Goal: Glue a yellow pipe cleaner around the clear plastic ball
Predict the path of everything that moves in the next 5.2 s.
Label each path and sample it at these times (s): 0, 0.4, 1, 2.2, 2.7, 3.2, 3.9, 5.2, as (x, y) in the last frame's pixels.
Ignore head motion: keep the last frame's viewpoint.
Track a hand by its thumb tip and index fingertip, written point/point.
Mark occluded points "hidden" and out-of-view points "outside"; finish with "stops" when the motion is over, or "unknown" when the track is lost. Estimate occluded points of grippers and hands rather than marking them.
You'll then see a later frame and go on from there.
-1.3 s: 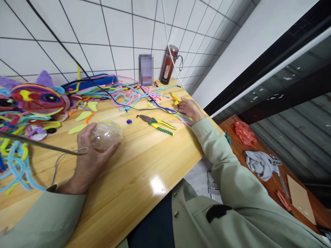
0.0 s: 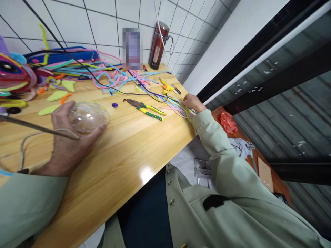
yellow pipe cleaner: (189, 116) (210, 98) (110, 110) (107, 114) (98, 120) (96, 121) stops
left hand: (103, 129)/(71, 100) (107, 127)/(76, 104) (103, 126)/(80, 108) (93, 125)/(80, 108) (91, 126)/(80, 108) (88, 124)/(80, 108) (88, 124)/(77, 109) (81, 120)/(74, 108)
right hand: (182, 105)/(182, 103) (199, 77)/(194, 81) (110, 112)/(112, 121) (97, 120)/(114, 122) (97, 123)/(115, 127) (96, 122)/(112, 127) (87, 122)/(111, 129) (92, 127)/(109, 133)

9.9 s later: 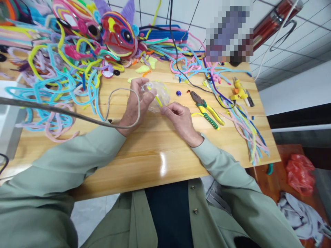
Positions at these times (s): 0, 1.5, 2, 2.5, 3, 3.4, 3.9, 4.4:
yellow pipe cleaner: (160, 103) (161, 104) (161, 104) (158, 96) (163, 102) (163, 101) (163, 101) (161, 97)
left hand: (152, 93)/(148, 82) (155, 96)/(147, 81) (159, 99)/(149, 82) (161, 103)/(149, 81) (157, 96)/(148, 81) (155, 93)/(149, 80) (155, 91)/(151, 84) (160, 101)/(152, 83)

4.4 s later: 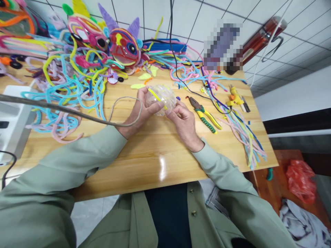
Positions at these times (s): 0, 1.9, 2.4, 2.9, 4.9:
left hand: (161, 106)/(153, 89) (164, 108)/(157, 97) (163, 106)/(154, 93) (163, 105)/(153, 93) (167, 114)/(155, 88)

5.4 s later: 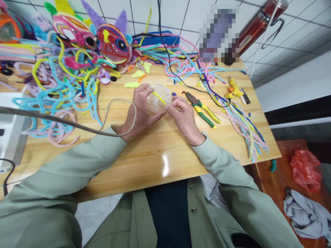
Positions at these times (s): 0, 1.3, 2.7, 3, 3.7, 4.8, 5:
clear plastic ball: (158, 99) (158, 98) (161, 103) (158, 100) (149, 95) (153, 96) (153, 96)
yellow hot glue gun: (234, 90) (234, 90) (233, 87) (274, 62) (198, 97) (184, 101) (186, 102)
yellow pipe cleaner: (162, 101) (172, 98) (186, 86) (180, 77) (176, 78) (180, 92) (180, 91)
left hand: (166, 114)/(153, 89) (164, 109)/(156, 89) (165, 108)/(153, 92) (162, 103)/(150, 89) (158, 102)/(141, 82) (164, 109)/(149, 85) (163, 108)/(150, 86)
right hand: (164, 107)/(167, 111) (174, 97)/(184, 107) (231, 89)/(230, 93) (265, 71)/(259, 82) (187, 111)/(190, 119) (177, 113)/(182, 123) (177, 113)/(182, 122)

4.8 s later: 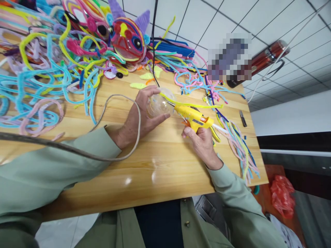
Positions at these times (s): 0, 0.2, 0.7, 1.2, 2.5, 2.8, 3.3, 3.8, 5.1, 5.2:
right hand: (184, 127)/(184, 136) (183, 126)/(185, 135) (185, 126)/(185, 134) (185, 126)/(185, 135) (184, 126)/(184, 139) (184, 126)/(184, 138) (185, 125)/(183, 138) (186, 125)/(183, 138) (188, 124)/(185, 129) (188, 124)/(184, 128)

